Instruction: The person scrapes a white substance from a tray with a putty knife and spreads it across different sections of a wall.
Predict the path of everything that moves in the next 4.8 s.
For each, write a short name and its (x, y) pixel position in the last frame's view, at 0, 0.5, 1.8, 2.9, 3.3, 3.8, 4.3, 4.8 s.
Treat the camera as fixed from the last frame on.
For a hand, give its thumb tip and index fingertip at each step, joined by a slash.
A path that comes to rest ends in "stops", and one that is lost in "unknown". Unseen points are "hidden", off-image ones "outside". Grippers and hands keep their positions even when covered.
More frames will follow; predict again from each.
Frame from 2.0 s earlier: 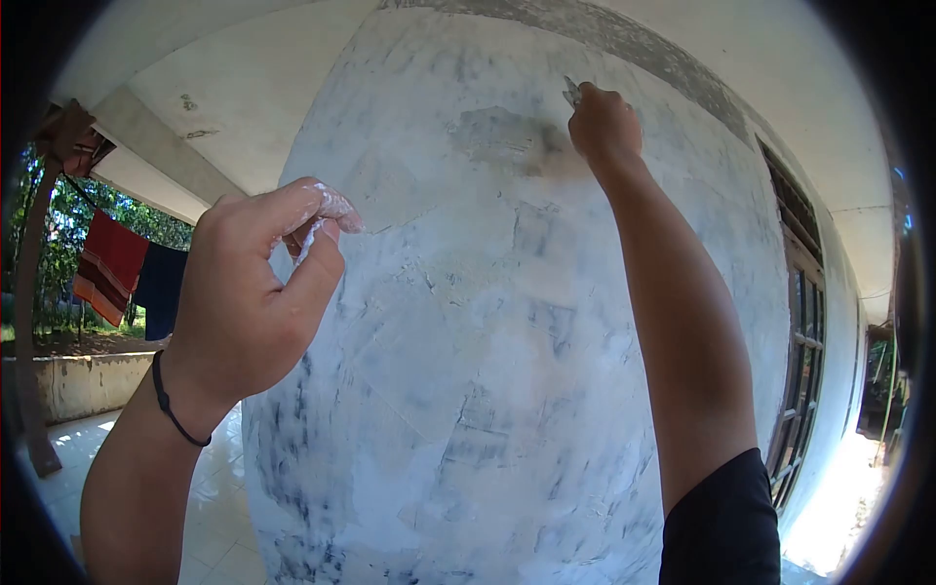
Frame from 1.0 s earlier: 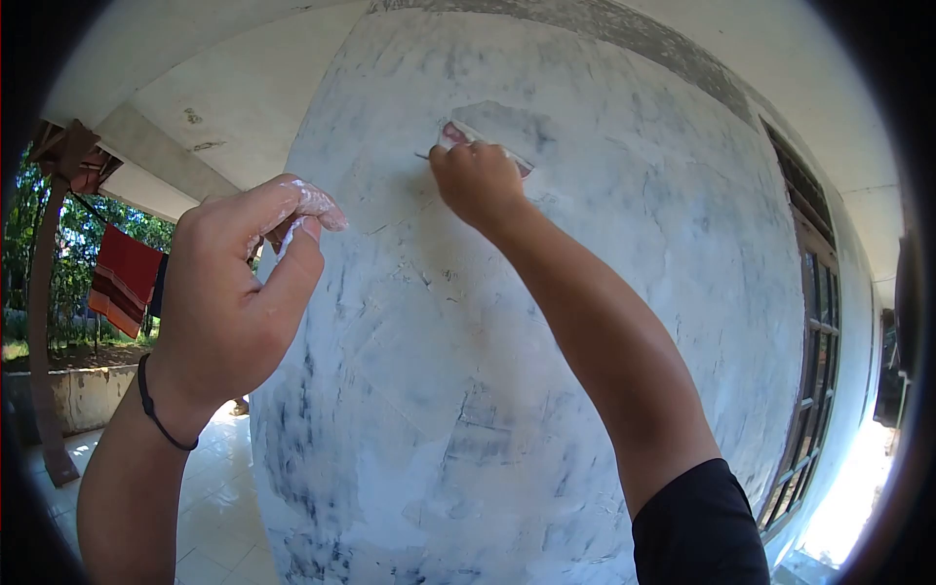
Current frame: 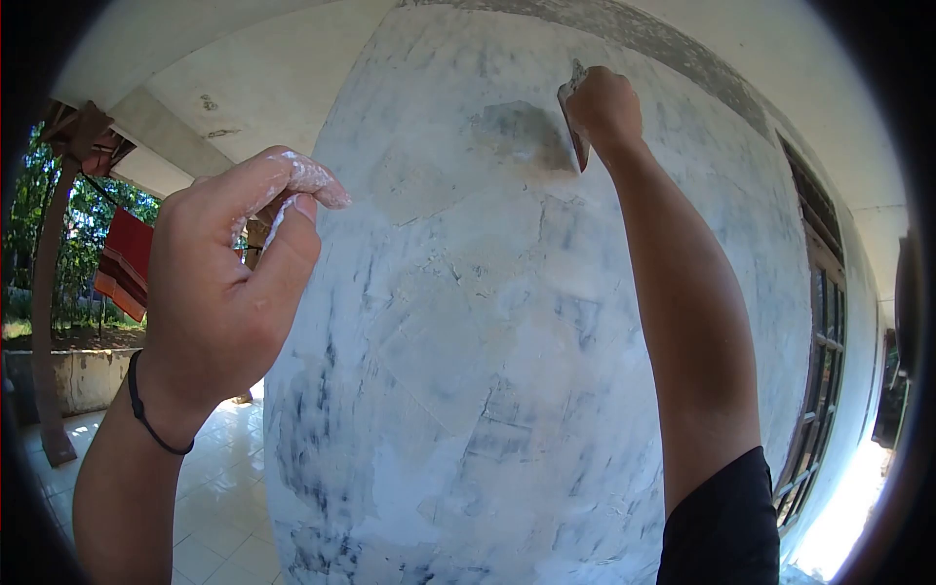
red putty knife: (573, 114) (430, 127) (465, 101) (507, 124) (591, 115) (472, 150) (552, 135) (518, 139)
left hand: (295, 208)/(321, 212) (237, 236)/(262, 234) (273, 256)/(298, 251) (329, 245)/(362, 205) (286, 282)/(315, 252) (384, 138)/(410, 140) (430, 141)/(449, 144) (409, 138)/(430, 130)
right hand: (580, 101)/(579, 102) (437, 101)/(431, 101) (477, 83)/(481, 86) (528, 117)/(534, 121) (610, 103)/(611, 109) (394, 134)/(392, 133) (570, 127)/(579, 132) (464, 134)/(458, 132)

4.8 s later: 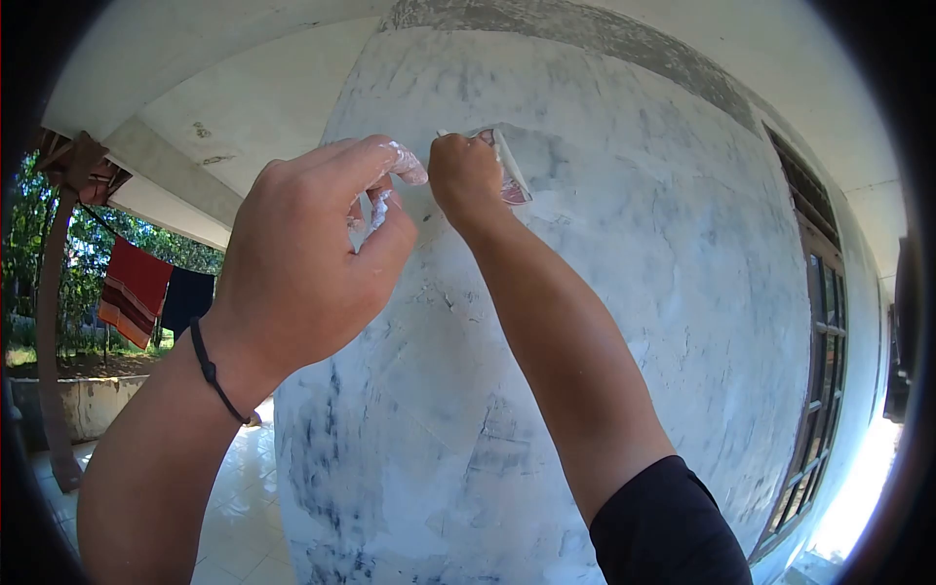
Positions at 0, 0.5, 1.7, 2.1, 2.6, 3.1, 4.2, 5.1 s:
red putty knife: (500, 164) (502, 119) hidden hidden outside outside outside hidden
left hand: (385, 199)/(404, 186) (341, 270)/(360, 255) outside outside outside outside outside outside
right hand: (448, 163)/(442, 162) (526, 132)/(518, 126) unknown

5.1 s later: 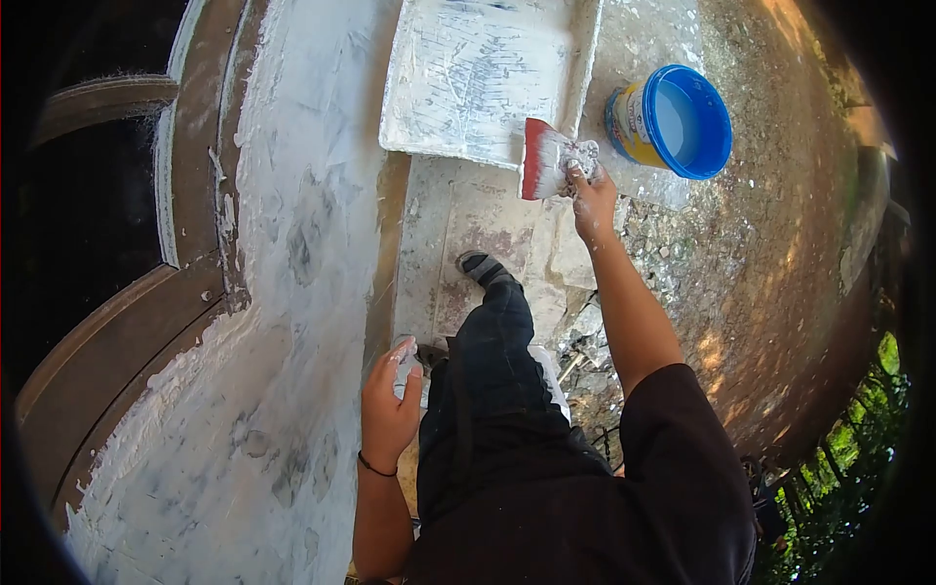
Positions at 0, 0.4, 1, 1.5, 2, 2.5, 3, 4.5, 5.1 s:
red putty knife: (554, 159) (508, 140) (509, 118) (520, 115) (489, 149) (489, 158) (501, 151) (366, 430) outside
right hand: (571, 166)/(569, 160) (526, 143)/(527, 139) (525, 111)/(520, 99) (532, 107)/(527, 93) (521, 159)/(510, 148) (520, 164)/(507, 152) (522, 155)/(508, 136) (389, 424)/(359, 393) outside

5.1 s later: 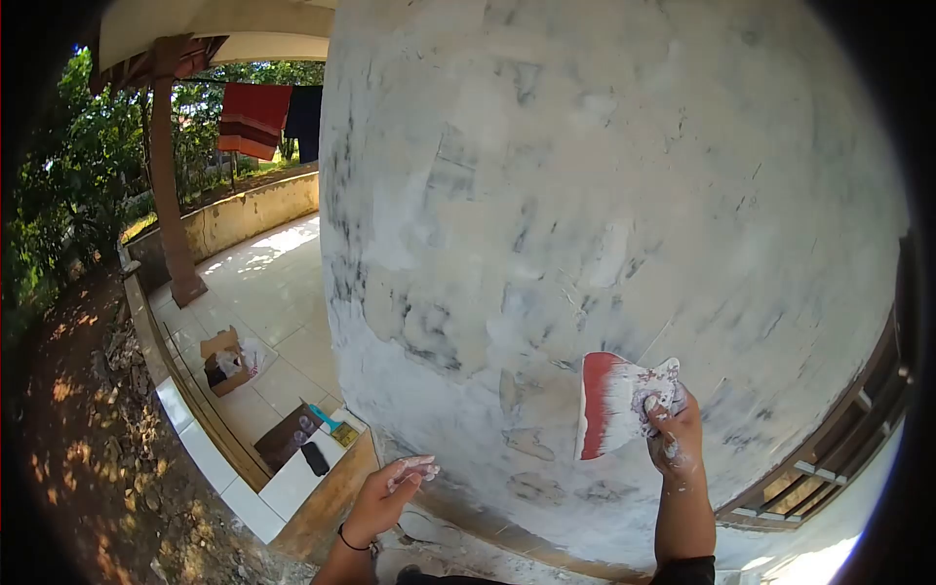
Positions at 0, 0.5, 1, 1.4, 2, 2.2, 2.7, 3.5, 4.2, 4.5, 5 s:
red putty knife: (622, 401) (612, 341) (532, 275) (361, 186) (305, 130) (322, 118) (349, 117) (343, 113) (347, 95) (308, 76) (316, 183)
left hand: (418, 477)/(430, 459) (389, 486)/(396, 466) (387, 389)/(396, 373) (314, 300)/(324, 285) (262, 251)/(268, 235) (267, 245)/(271, 227) (291, 254)/(299, 237) (268, 254)/(276, 239) (280, 251)/(289, 237) (268, 247)/(277, 233) (265, 252)/(269, 239)
right hand: (648, 402)/(644, 379) (651, 346)/(645, 329) (580, 288)/(554, 268) (372, 176)/(375, 163) (325, 125)/(309, 124) (345, 113)/(328, 112) (371, 119)/(362, 116) (350, 110)/(355, 109) (344, 88)/(363, 90) (315, 81)/(314, 70) (318, 204)/(315, 192)

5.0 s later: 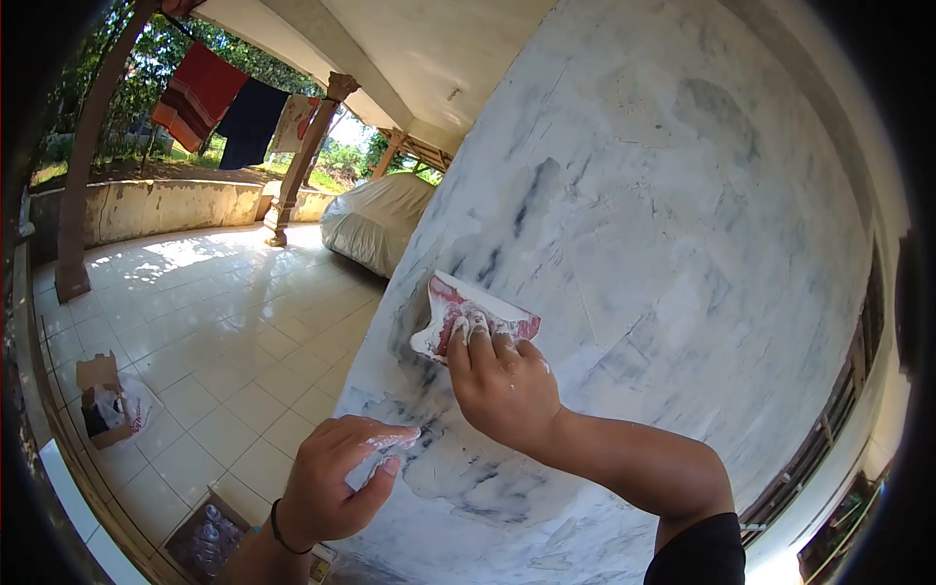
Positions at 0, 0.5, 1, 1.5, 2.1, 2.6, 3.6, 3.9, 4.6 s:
red putty knife: (468, 323) (577, 209) (559, 221) (553, 197) (501, 315) (473, 399) (567, 245) (493, 284) (497, 294)
left hand: (390, 459)/(408, 437) (398, 463)/(416, 441) (404, 462)/(424, 442) (414, 466)/(438, 444) (392, 469)/(414, 446) (388, 473)/(407, 450) (375, 470)/(395, 450) (386, 465)/(404, 446) (395, 465)/(414, 446)
right hand: (470, 365)/(469, 342) (602, 193)/(590, 202) (600, 262)/(580, 239) (580, 239)/(568, 206) (533, 361)/(521, 334) (502, 428)/(490, 406) (592, 259)/(588, 242) (526, 328)/(504, 292) (524, 350)/(511, 321)

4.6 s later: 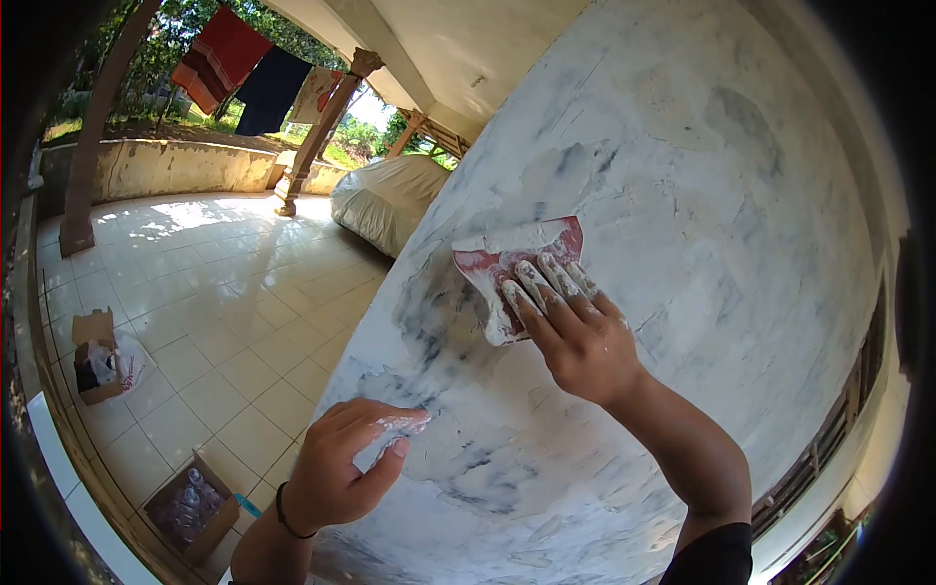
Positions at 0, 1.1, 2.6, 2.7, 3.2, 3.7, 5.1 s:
red putty knife: (516, 272) (514, 381) (459, 371) (479, 361) (482, 307) (400, 392) (436, 399)
left hand: (392, 442)/(414, 423) (374, 444)/(393, 427) (362, 435)/(379, 419) (363, 435)/(380, 420) (354, 444)/(371, 427) (320, 471)/(335, 451) (342, 477)/(357, 463)
right hand: (538, 334)/(527, 302) (534, 405)/(518, 379) (476, 392)/(482, 389) (503, 368)/(503, 367) (484, 349)/(482, 319) (428, 426)/(423, 403) (434, 445)/(425, 420)

